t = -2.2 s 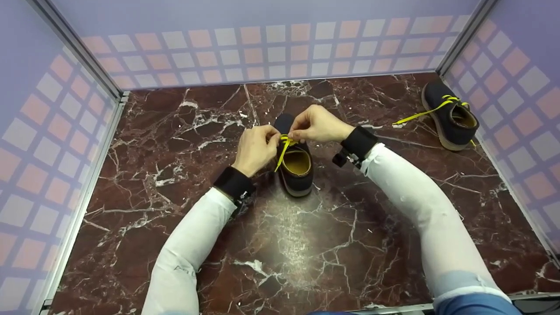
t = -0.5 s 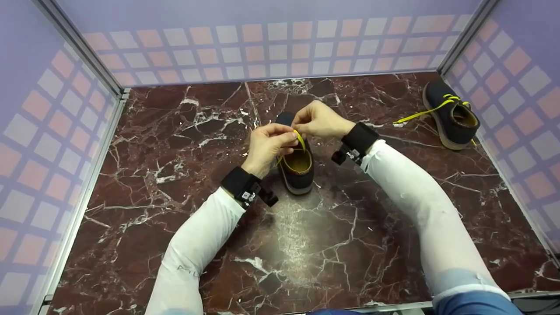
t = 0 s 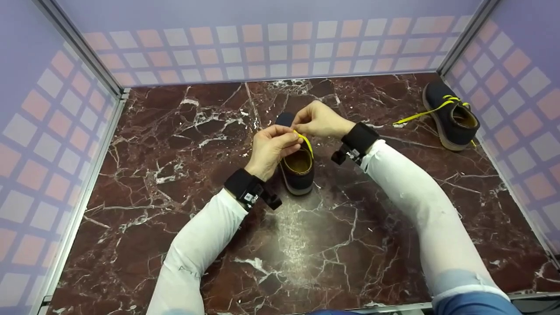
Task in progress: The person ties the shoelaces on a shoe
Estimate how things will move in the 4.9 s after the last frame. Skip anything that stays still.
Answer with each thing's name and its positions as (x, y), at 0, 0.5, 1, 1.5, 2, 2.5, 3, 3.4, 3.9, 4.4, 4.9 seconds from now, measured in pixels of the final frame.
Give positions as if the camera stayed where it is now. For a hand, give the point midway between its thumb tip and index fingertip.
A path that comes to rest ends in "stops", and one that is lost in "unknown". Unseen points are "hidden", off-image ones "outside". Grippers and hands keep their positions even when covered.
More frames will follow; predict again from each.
left hand: (293, 131) (299, 136) (299, 142) (288, 129) stops
right hand: (291, 127) (290, 128) (293, 128) (291, 128) (288, 129) (289, 128) (294, 136) (296, 134) (292, 140) (297, 141) (297, 135)

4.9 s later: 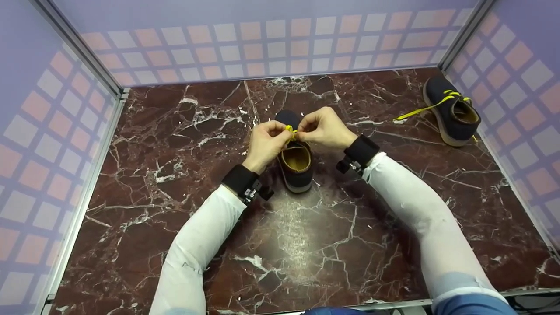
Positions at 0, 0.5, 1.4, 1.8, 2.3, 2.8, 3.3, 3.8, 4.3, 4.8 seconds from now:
left hand: (288, 130) (289, 131) (289, 133) (290, 134) (288, 139) (284, 128) (279, 132) (275, 132) (291, 138) (290, 134)

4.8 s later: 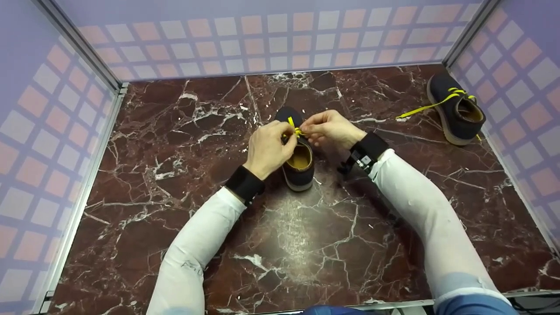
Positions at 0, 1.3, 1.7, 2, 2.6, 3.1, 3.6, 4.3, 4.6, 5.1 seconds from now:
navy shoe with yellow laces: (297, 149) (295, 149) (294, 149) (294, 149) (294, 149) (284, 135) (266, 122) (261, 119) stops
left hand: (291, 132) (281, 129) (274, 133) (273, 135) (278, 132) (270, 118) (252, 98) (250, 97) (251, 98) (262, 111)
right hand: (299, 128) (296, 131) (304, 134) (306, 135) (298, 130) (288, 116) (272, 101) (267, 100) (260, 101) (269, 104)

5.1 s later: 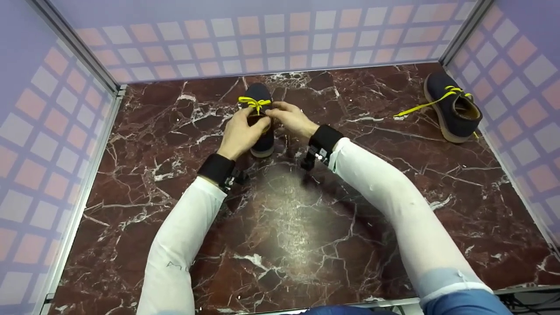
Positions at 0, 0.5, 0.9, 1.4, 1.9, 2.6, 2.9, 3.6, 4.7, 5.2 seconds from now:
navy shoe with yellow laces: (452, 106) (452, 106) (452, 106) (452, 106) (452, 106) (450, 105) (449, 105) (427, 101) (340, 116) (323, 127)
left hand: (260, 111) (266, 124) (277, 131) (289, 150) (290, 157) (290, 158) (290, 159) (291, 159) (297, 153) (297, 148)
right hand: (267, 104) (301, 102) (336, 98) (379, 82) (430, 86) (451, 102) (450, 103) (429, 95) (342, 109) (323, 121)

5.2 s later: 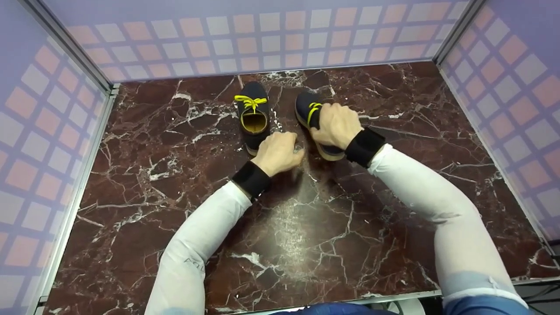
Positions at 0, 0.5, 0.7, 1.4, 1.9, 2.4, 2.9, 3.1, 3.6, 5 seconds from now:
navy shoe with yellow laces: (320, 125) (313, 131) (313, 131) (314, 131) (312, 130) (312, 130) (312, 130) (312, 130) (311, 129) (311, 138)
left hand: (294, 146) (297, 140) (299, 134) (304, 120) (300, 112) (301, 118) (300, 115) (300, 115) (305, 103) (306, 100)
right hand: (319, 119) (307, 120) (318, 108) (321, 117) (319, 105) (317, 107) (316, 106) (315, 105) (319, 99) (324, 83)

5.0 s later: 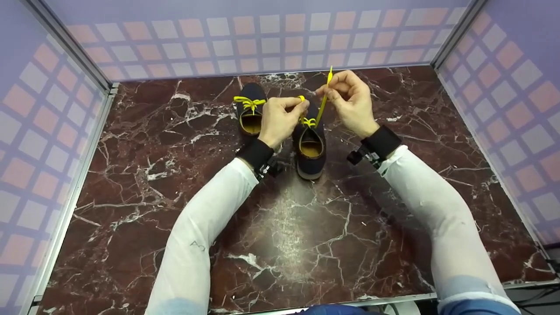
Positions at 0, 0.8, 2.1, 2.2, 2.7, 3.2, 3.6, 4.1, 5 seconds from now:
left hand: (304, 102) (314, 103) (308, 99) (306, 99) (307, 97) (309, 97) (308, 99) (308, 95) (291, 82)
right hand: (323, 85) (312, 82) (316, 102) (315, 104) (308, 112) (303, 107) (306, 112) (320, 81) (336, 77)

